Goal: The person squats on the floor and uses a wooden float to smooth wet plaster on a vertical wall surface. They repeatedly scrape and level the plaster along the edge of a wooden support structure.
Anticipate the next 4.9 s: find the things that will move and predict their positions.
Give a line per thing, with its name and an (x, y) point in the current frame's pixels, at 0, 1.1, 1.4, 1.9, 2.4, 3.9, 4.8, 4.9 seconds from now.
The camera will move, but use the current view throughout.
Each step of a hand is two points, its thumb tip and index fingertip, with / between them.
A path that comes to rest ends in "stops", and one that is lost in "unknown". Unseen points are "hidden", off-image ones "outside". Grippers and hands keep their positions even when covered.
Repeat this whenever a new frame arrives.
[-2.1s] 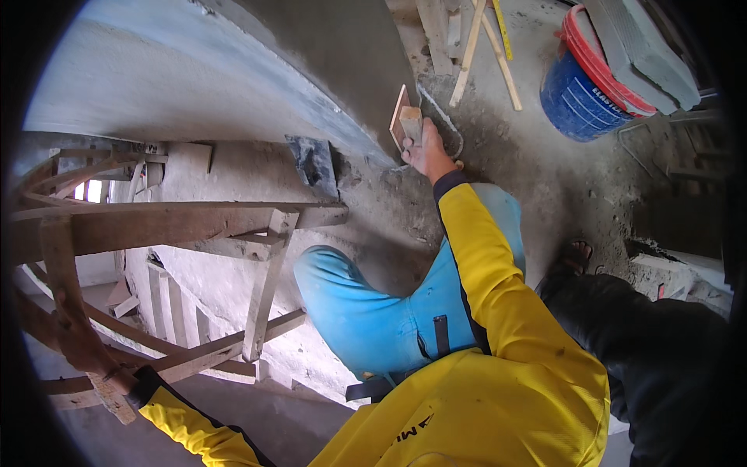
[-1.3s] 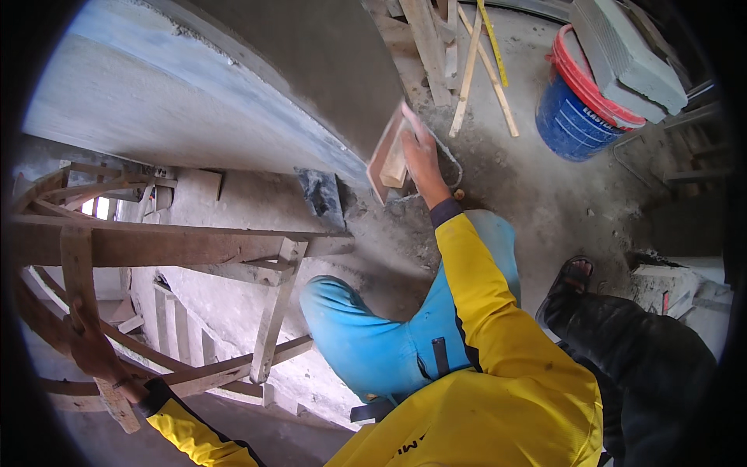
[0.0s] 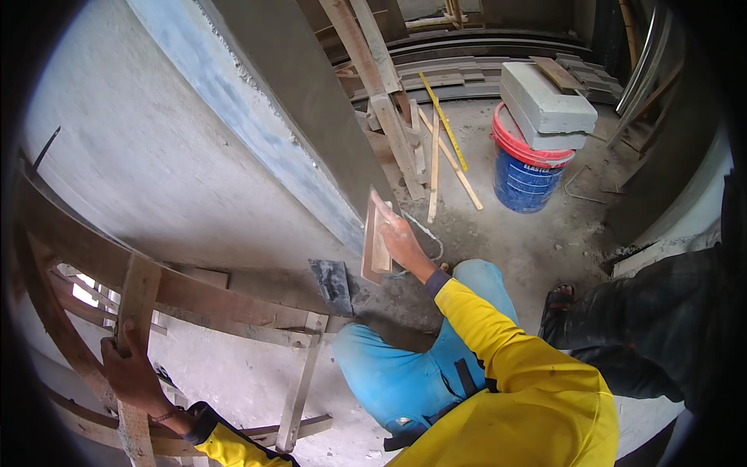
wooden plastering float: (377, 238) (386, 243) (386, 227) (378, 235) (385, 204) (385, 224) (395, 232) (398, 242)
left hand: (127, 321)/(113, 338) (109, 345)/(99, 341) (110, 341)/(103, 345) (114, 329)/(104, 339) (116, 319)/(110, 336) (106, 326)/(100, 339) (93, 331)/(86, 343) (93, 331)/(86, 343)
right hand: (387, 221)/(378, 187) (390, 224)/(382, 191) (391, 216)/(383, 185) (388, 220)/(377, 186) (391, 200)/(380, 168) (394, 213)/(387, 184) (399, 222)/(396, 195) (401, 229)/(398, 204)

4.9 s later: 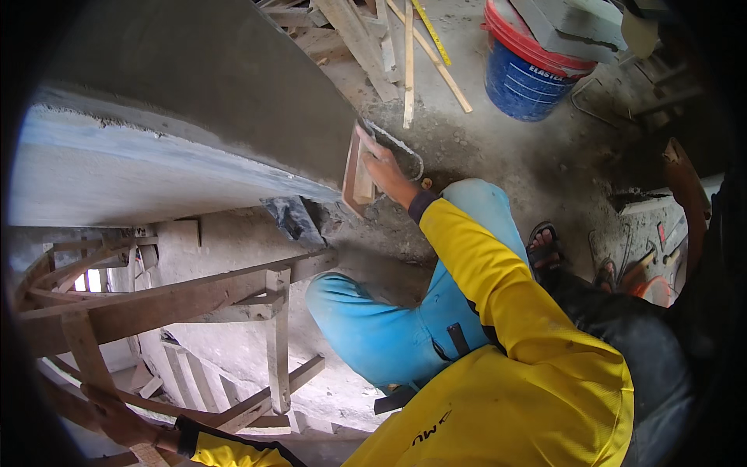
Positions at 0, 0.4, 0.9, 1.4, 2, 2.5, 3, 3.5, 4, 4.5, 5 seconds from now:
wooden plastering float: (360, 172) (354, 176) (342, 172) (350, 163) (353, 182) (351, 179) (364, 174) (355, 181) (354, 179) (369, 169) (365, 162)
right hand: (362, 155)/(355, 123) (362, 159)/(352, 125) (352, 154)/(344, 118) (358, 150)/(352, 119) (361, 162)/(355, 135) (360, 167)/(353, 137) (366, 156)/(362, 132) (364, 159)/(360, 140) (365, 154)/(364, 137) (374, 150)/(373, 140) (376, 146)/(368, 156)

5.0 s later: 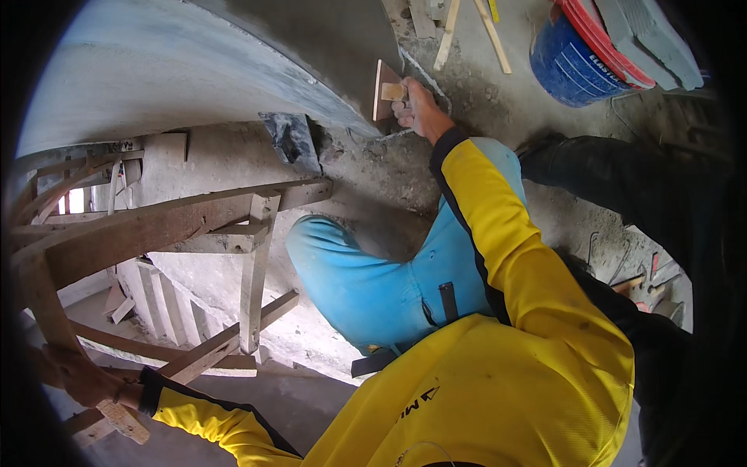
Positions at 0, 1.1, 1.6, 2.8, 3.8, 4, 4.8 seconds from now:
wooden plastering float: (386, 91) (393, 80) (383, 87) (357, 119) (319, 100) (364, 130) outside
left hand: (51, 332)/(54, 349) (58, 332)/(70, 346) (58, 326)/(63, 331) stops
right hand: (403, 77)/(391, 86) (409, 73)/(391, 83) (396, 59)/(391, 40) (368, 97)/(362, 42) (341, 96)/(308, 23) (374, 123)/(358, 65) outside

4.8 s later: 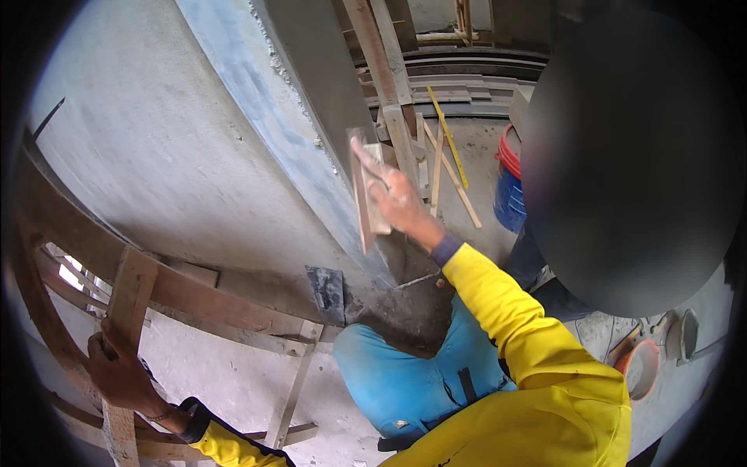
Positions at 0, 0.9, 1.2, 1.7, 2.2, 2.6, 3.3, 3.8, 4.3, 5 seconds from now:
wooden plastering float: (369, 190) (374, 155) (338, 108) (340, 41) (309, 25) outside (367, 176) (370, 125) (313, 31) (377, 115)
left hand: (103, 319)/(100, 332) (108, 313)/(111, 334) (107, 317)/(109, 338) (114, 311)/(114, 333) (117, 312)/(115, 333) (113, 315)/(113, 335) (108, 313)/(108, 335) stops
right hand: (376, 192)/(361, 147) (379, 152)/(366, 110) (346, 99)/(328, 49) (339, 38)/outside outside outside (367, 145)/(358, 106) (365, 118)/(386, 73) (315, 28)/outside (365, 113)/(370, 92)

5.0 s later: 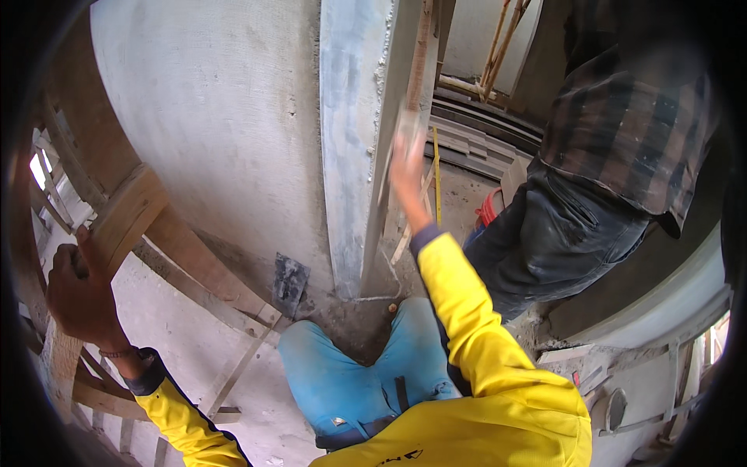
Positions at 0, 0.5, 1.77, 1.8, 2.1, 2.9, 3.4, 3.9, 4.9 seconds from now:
wooden plastering float: (406, 142) (407, 179) (441, 20) (437, 37) (419, 93) (376, 226) (381, 148) (399, 111) (386, 197)
left hand: (80, 226)/(73, 246) (88, 223)/(79, 248) (94, 230)/(81, 248) (94, 231)/(81, 250) (88, 229)/(75, 247) (75, 232)/(66, 242) (71, 233)/(65, 251) (79, 229)/(74, 252) (61, 225)/(50, 240)
right hand: (399, 137)/(407, 121) (399, 173)/(408, 159) outside (432, 5)/(436, 8) outside (378, 200)/(386, 189) (383, 138)/(396, 127) (399, 114)/(409, 105) (386, 182)/(399, 169)

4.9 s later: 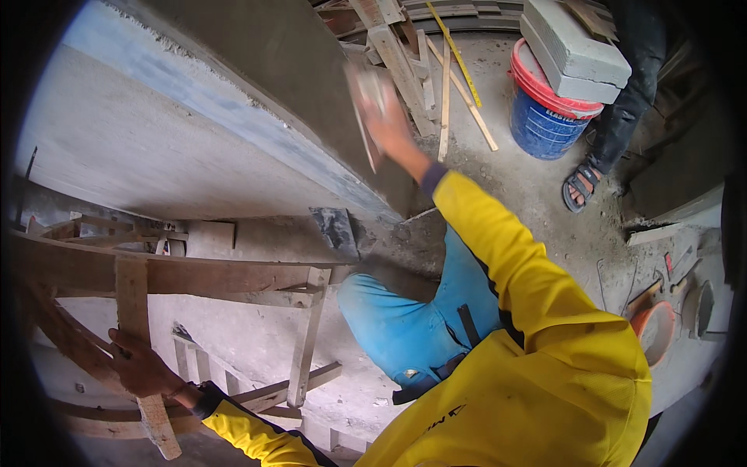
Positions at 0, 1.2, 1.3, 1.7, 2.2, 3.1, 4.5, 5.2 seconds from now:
wooden plastering float: (366, 111) (379, 196) (354, 187) (361, 182) (358, 149) (400, 179) (378, 188) (375, 200)
left hand: (113, 328)/(116, 339) (107, 340)/(112, 349) (108, 343)/(113, 351) (110, 343)/(112, 353) (106, 344)/(111, 355) (97, 333)/(103, 352) (95, 343)/(97, 359) (99, 337)/(106, 359)
right hand: (355, 97)/(367, 73) (379, 177)/(384, 167) (358, 169)/(364, 154) (365, 158)/(374, 149) (367, 142)/(375, 138) (393, 165)/(396, 167) (387, 170)/(389, 171) (382, 179)/(389, 177)

